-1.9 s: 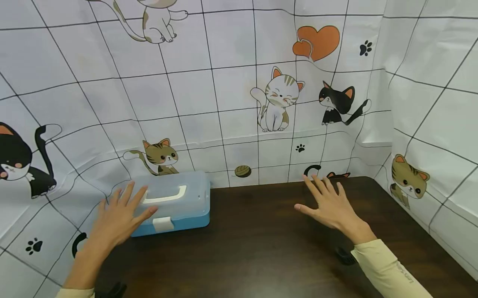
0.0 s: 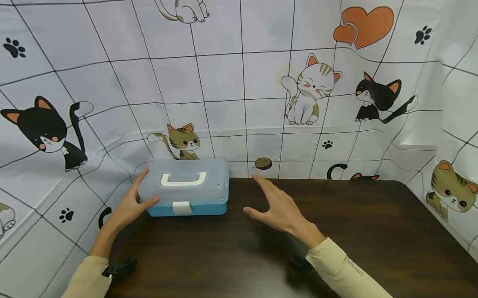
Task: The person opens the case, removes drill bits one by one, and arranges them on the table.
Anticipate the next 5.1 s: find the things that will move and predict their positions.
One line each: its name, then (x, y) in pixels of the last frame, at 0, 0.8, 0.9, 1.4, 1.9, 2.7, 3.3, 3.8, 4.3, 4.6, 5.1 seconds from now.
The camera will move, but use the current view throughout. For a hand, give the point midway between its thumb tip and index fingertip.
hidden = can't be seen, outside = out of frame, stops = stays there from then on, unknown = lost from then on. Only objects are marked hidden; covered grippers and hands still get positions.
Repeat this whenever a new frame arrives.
right hand: (246, 191) (215, 201) (212, 202) (195, 214) (186, 212) (186, 208) (181, 204) stops

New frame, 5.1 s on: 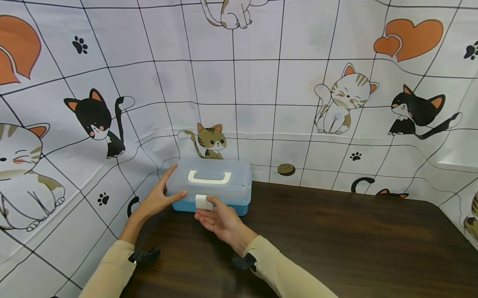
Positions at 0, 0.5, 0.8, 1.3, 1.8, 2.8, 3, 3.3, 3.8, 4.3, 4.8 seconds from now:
right hand: (203, 200) (203, 201) (203, 204) (206, 209) (206, 210) (209, 214) (210, 213) (211, 212) (222, 199) (235, 189) (237, 189)

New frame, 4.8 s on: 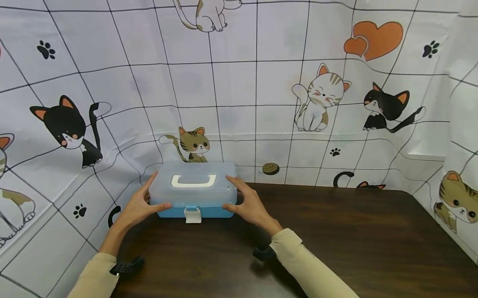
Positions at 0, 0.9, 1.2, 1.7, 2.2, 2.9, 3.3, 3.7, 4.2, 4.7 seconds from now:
blue plastic case with clear lid: (194, 190) (202, 193) (204, 194) (206, 196) (207, 196) (209, 200) (213, 204) (217, 210) stops
left hand: (161, 187) (170, 188) (172, 187) (171, 190) (169, 186) (167, 181) (168, 178) (169, 174) (172, 170) (174, 173)
right hand: (222, 191) (231, 194) (234, 193) (239, 190) (243, 187) (249, 181) (255, 179) (261, 173) stops

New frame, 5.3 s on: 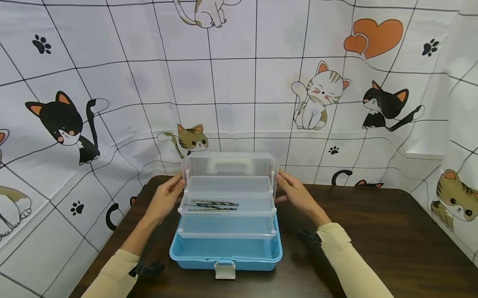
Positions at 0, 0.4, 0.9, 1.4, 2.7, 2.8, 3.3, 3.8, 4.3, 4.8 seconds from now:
blue plastic case with clear lid: (228, 215) (232, 220) (241, 223) (253, 224) (281, 224) stops
left hand: (183, 175) (189, 180) (199, 188) (209, 194) (235, 195) (235, 196) (232, 191) (234, 183) (249, 176) (252, 184)
right hand: (270, 173) (273, 176) (279, 182) (287, 189) (314, 196) (313, 196) (320, 185) (309, 180) stops

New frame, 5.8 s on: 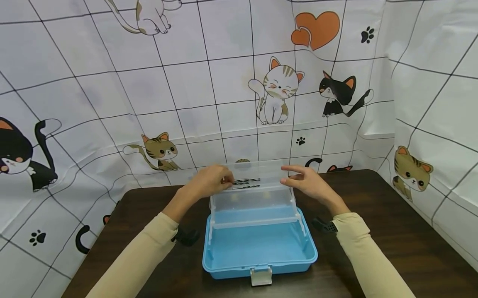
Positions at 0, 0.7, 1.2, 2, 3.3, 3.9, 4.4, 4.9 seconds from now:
dark twist drill bit: (239, 180) (202, 164) (171, 174) (157, 198) stops
left hand: (230, 185) (199, 166) (169, 176) (156, 198) (156, 193) (198, 170) (236, 176) (238, 182)

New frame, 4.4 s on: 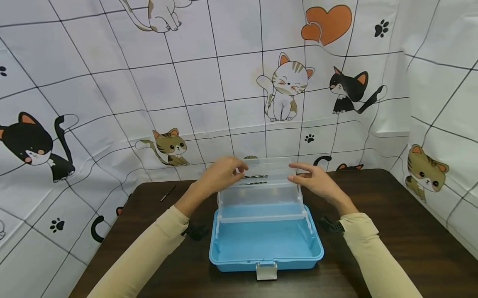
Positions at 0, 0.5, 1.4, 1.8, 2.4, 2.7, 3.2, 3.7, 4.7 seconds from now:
dark twist drill bit: (249, 176) (250, 179) (249, 178) (245, 173) (225, 162) (209, 163) (185, 179) (172, 187) (171, 190)
left hand: (243, 173) (245, 178) (245, 181) (241, 176) (222, 165) (206, 166) (183, 181) (172, 189) (169, 190)

